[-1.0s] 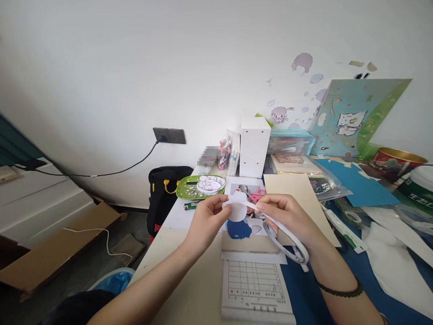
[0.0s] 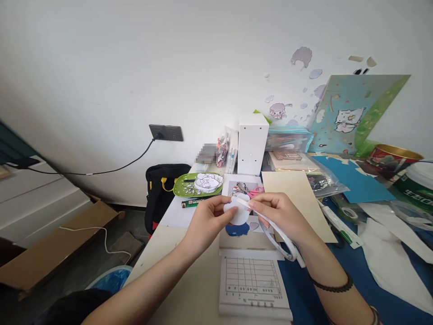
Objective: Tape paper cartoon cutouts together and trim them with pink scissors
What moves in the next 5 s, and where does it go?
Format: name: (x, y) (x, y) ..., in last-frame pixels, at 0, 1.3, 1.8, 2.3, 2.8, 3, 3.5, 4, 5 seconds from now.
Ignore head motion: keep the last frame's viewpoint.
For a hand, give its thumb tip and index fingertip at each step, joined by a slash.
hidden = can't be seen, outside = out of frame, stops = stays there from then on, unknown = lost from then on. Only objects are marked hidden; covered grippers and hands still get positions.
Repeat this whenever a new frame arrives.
blue cartoon paper cutout with white back: (237, 211) (237, 219) (235, 194) stops
thin white tape roll: (280, 237) (258, 222) (277, 229) (267, 234) (267, 235) (267, 235) (269, 233) (268, 235) (270, 239)
left hand: (239, 209)/(239, 207) (245, 210)/(244, 197) (237, 203)/(234, 198) (237, 207)/(240, 198) (237, 208)/(242, 198) (238, 207)/(241, 198) (238, 202)/(242, 201) (234, 198)/(238, 209) (236, 200)/(239, 205)
right hand: (248, 202)/(250, 215) (245, 205)/(248, 195) (255, 195)/(252, 203) (242, 203)/(241, 215) (242, 203)/(241, 215) (243, 203)/(242, 215) (243, 203)/(243, 216) (240, 208)/(245, 220) (241, 207)/(247, 219)

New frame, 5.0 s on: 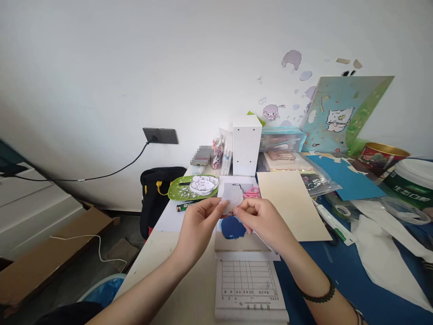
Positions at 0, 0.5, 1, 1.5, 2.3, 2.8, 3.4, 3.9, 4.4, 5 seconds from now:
blue cartoon paper cutout with white back: (231, 197) (229, 201) (227, 243) (235, 239) (241, 225) (230, 203) (232, 217) (235, 225) (232, 223) (228, 221)
thin white tape roll: (264, 240) (263, 222) (263, 202) (256, 202) (242, 199) (218, 189) (198, 214) (204, 211) (203, 208) (196, 207)
large pink-handled scissors: (242, 203) (242, 203) (242, 203) (242, 203) (242, 203) (242, 203) (241, 198) (248, 189) (247, 215) (242, 237)
left hand: (229, 203)/(233, 207) (229, 212)/(230, 201) (231, 209)/(232, 226) (236, 222)/(235, 227) (235, 213)/(239, 218) (220, 197)/(224, 201) (219, 223)/(223, 225) (222, 226)/(223, 229) (216, 218)/(219, 221) (212, 217)/(215, 219)
right hand: (235, 210)/(241, 221) (238, 210)/(238, 215) (241, 224)/(232, 220) (239, 219)/(234, 212) (244, 209)/(252, 179) (273, 183)/(265, 198) (243, 201)/(247, 200) (250, 195)/(253, 189) (240, 226)/(245, 224) (241, 252)/(236, 250)

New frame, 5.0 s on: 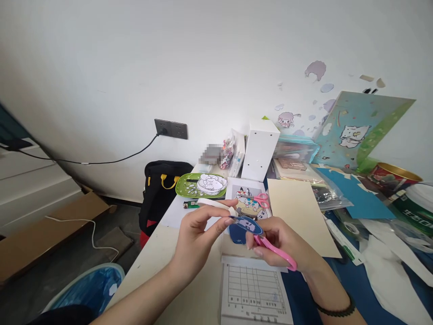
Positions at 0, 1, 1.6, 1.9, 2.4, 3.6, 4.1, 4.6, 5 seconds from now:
blue cartoon paper cutout with white back: (248, 225) (246, 229) (246, 227) (243, 224) (244, 218) (207, 224) (226, 232) (242, 214) (238, 209)
thin white tape roll: (215, 206) (215, 204) (214, 204) (212, 205) (213, 204) (232, 219) (245, 213) (260, 204) (258, 210)
large pink-handled scissors: (266, 244) (264, 248) (264, 247) (262, 240) (283, 212) (272, 204) stops
left hand: (231, 218)/(233, 220) (232, 218)/(235, 221) (232, 218)/(236, 222) (232, 216)/(235, 219) (231, 213)/(233, 218) (222, 207)/(224, 222) (240, 224)/(245, 232) (243, 219)/(236, 234) (238, 217)/(233, 232)
right hand: (256, 259)/(252, 255) (250, 259)/(256, 262) (249, 264)/(252, 261) (248, 258)/(254, 255) (266, 215)/(267, 211) (225, 233)/(227, 249) (236, 222)/(235, 219) (254, 204)/(254, 214) (248, 210)/(249, 219)

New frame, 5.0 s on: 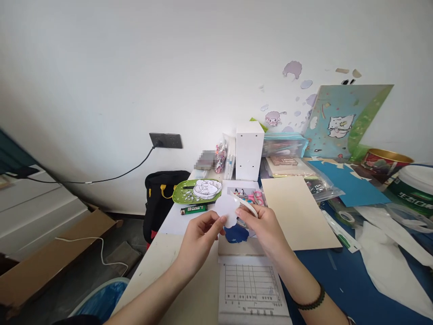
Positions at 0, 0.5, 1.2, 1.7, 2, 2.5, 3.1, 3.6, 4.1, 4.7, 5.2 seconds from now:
blue cartoon paper cutout with white back: (227, 210) (219, 203) (223, 208) (228, 213) (232, 211) (232, 211) (233, 211) (232, 212) (232, 214) (232, 214) (236, 260)
thin white tape roll: (247, 209) (242, 208) (244, 218) (253, 258) (254, 258) (256, 260) (255, 260) (255, 262) (255, 263) (256, 264) (250, 212)
left hand: (227, 217)/(224, 232) (217, 208)/(218, 221) (219, 210)/(221, 221) (222, 214)/(224, 214) (226, 221)/(233, 207) (229, 224)/(234, 207) (230, 226)/(233, 208) (232, 224)/(232, 210) (226, 222)/(230, 211) (230, 224)/(224, 203) (216, 216)/(232, 238)
right hand: (236, 210)/(240, 218) (258, 193)/(253, 207) (255, 203)/(255, 207) (232, 226)/(237, 238) (231, 226)/(235, 238) (232, 225)/(235, 236) (232, 224)/(236, 236) (232, 226)/(233, 237) (235, 228)/(233, 239) (239, 231)/(237, 236) (243, 241)/(242, 233)

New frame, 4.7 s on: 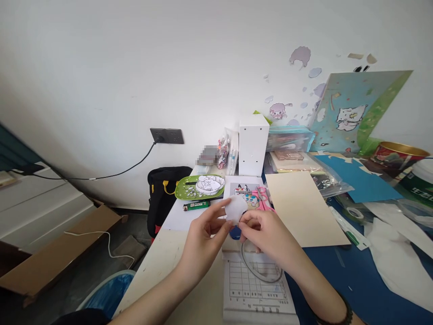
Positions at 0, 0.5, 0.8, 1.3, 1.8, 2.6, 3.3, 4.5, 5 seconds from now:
blue cartoon paper cutout with white back: (236, 210) (242, 259) (234, 267) (242, 254) (241, 244) (247, 242) (239, 237) (233, 227) (232, 229)
thin white tape roll: (261, 262) (256, 210) (255, 214) (244, 215) (232, 216) (237, 199) (234, 217) (213, 201) (210, 200)
large pink-handled scissors: (263, 201) (263, 201) (263, 201) (263, 201) (263, 201) (263, 201) (262, 206) (263, 240) (261, 245)
left hand: (234, 222)/(228, 199) (220, 214)/(236, 235) (237, 235)/(236, 244) (235, 229)/(235, 237) (230, 223)/(232, 232) (233, 225)/(235, 226) (228, 218)/(231, 225) (220, 212)/(223, 218) (218, 212)/(220, 217)
right hand: (243, 228)/(241, 233) (249, 239)/(247, 231) (247, 245)/(234, 234) (243, 228)/(232, 225) (243, 228)/(238, 203) (237, 219)/(248, 188) (270, 203)/(262, 195) (251, 264)/(251, 255) (250, 257)/(239, 264)

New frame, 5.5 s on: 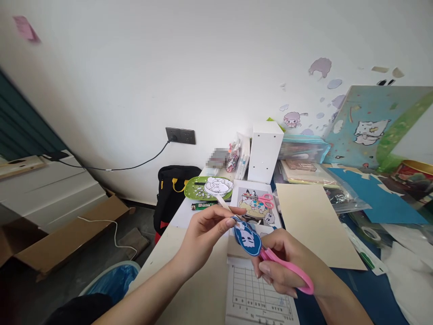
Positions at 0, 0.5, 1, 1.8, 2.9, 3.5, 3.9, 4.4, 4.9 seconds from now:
blue cartoon paper cutout with white back: (246, 237) (246, 240) (249, 246) (251, 253) (248, 257) (248, 249) (246, 242) (229, 230) (242, 229)
thin white tape roll: (223, 202) (222, 204) (222, 206) (222, 208) (225, 210) (226, 209) (230, 214) (238, 228) (254, 209)
large pink-handled scissors: (272, 256) (271, 256) (272, 266) (276, 269) (278, 268) (291, 223) (278, 218) (277, 229) (277, 229)
left hand: (235, 219)/(236, 224) (236, 221)/(237, 227) (239, 227)/(237, 236) (242, 232)/(238, 239) (243, 237)/(238, 244) (242, 233)/(238, 239) (239, 222)/(237, 231) (230, 215)/(247, 221) (233, 213)/(238, 220)
right hand: (258, 268)/(263, 282) (256, 271)/(267, 282) (258, 293)/(261, 288) (257, 290)/(273, 287) (274, 290)/(259, 297) (271, 227)/(270, 231) (273, 219)/(275, 217) (259, 220)/(260, 234) (249, 222)/(249, 236)

